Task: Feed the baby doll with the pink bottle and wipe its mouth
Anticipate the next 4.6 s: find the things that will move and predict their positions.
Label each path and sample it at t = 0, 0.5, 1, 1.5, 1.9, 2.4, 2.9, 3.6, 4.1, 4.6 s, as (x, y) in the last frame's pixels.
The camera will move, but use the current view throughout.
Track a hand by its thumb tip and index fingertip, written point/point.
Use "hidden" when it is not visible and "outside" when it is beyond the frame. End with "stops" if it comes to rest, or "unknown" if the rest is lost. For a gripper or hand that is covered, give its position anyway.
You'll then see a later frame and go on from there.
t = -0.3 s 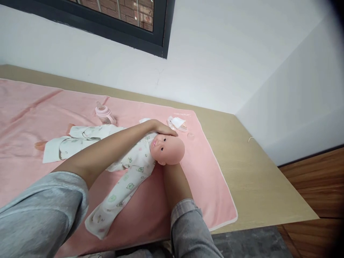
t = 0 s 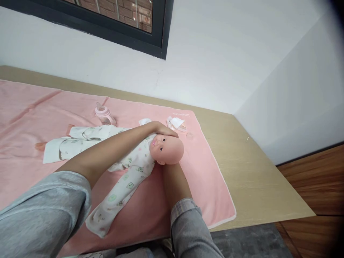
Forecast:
white tissue: (177, 123) (177, 123) (177, 123) (177, 123) (175, 123) (165, 131) (147, 134) (146, 131) (151, 143) (154, 151)

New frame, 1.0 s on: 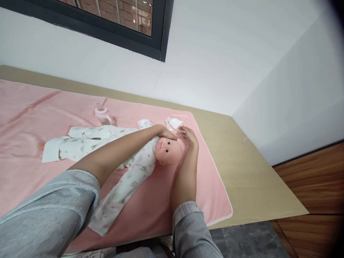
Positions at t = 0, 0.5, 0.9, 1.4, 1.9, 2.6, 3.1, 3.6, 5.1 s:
white tissue: (175, 123) (175, 123) (175, 124) (166, 131) (149, 134) (149, 131) (152, 143) (155, 151) (159, 144)
left hand: (177, 143)/(172, 144) (175, 135)/(174, 138) (163, 128)/(163, 127) (154, 128)/(161, 118) (149, 138)/(151, 136) (155, 132)/(154, 132) (157, 139)/(150, 142) (157, 147)/(153, 148) (157, 143)/(159, 144)
right hand: (182, 126)/(179, 128) (180, 128)/(178, 128) (181, 126)/(179, 126) (169, 128)/(170, 122) (156, 130)/(153, 123) (151, 123)/(150, 110) (179, 125)/(176, 120) (175, 129)/(174, 126) (175, 129)/(174, 126)

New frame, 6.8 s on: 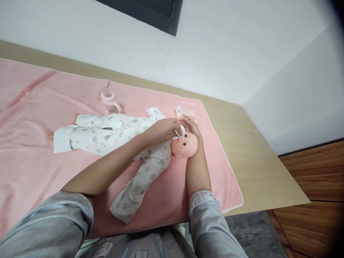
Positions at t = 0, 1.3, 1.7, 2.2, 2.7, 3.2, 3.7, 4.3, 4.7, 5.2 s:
white tissue: (180, 133) (175, 137) (174, 136) (174, 134) (175, 132) (177, 131) (180, 132) (179, 130) (165, 113) (159, 113)
left hand: (175, 133)/(181, 137) (172, 137)/(176, 141) (171, 137)/(176, 139) (171, 134)/(175, 137) (172, 132)/(176, 136) (171, 130)/(178, 135) (172, 132)/(181, 138) (174, 131)/(180, 135) (161, 116)/(168, 119) (158, 111)/(162, 109)
right hand: (184, 118)/(184, 114) (184, 118)/(184, 116) (184, 118)/(184, 115) (184, 118)/(184, 115) (182, 117)/(183, 116) (184, 118)/(182, 115) (183, 117)/(183, 116) (182, 119)/(183, 115) (197, 110)/(192, 109) (169, 120)/(165, 121)

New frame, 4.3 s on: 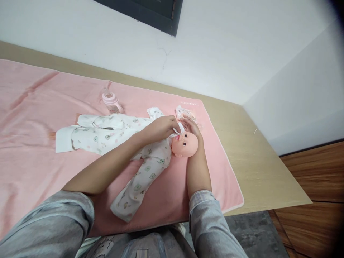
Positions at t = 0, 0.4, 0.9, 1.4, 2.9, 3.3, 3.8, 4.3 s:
pink baby bottle: (112, 103) (112, 103) (112, 103) (112, 103) (110, 101) (136, 96) (158, 109) (163, 107)
white tissue: (179, 129) (165, 112) (159, 112) (194, 114) (188, 112) (188, 112) hidden hidden
clear bottle cap: (200, 127) (200, 127) (200, 127) (200, 127) hidden (205, 103) (167, 95) (169, 95)
left hand: (174, 130)/(180, 134) (161, 116)/(168, 118) (158, 110)/(162, 109) (92, 66)/(92, 65) (117, 107)/(111, 94) (142, 102)/(138, 81) (163, 120)/(161, 86) (166, 118)/(162, 84)
right hand: (183, 118)/(183, 114) (198, 109)/(192, 109) (169, 119)/(165, 120) (196, 114)/(196, 109) unknown

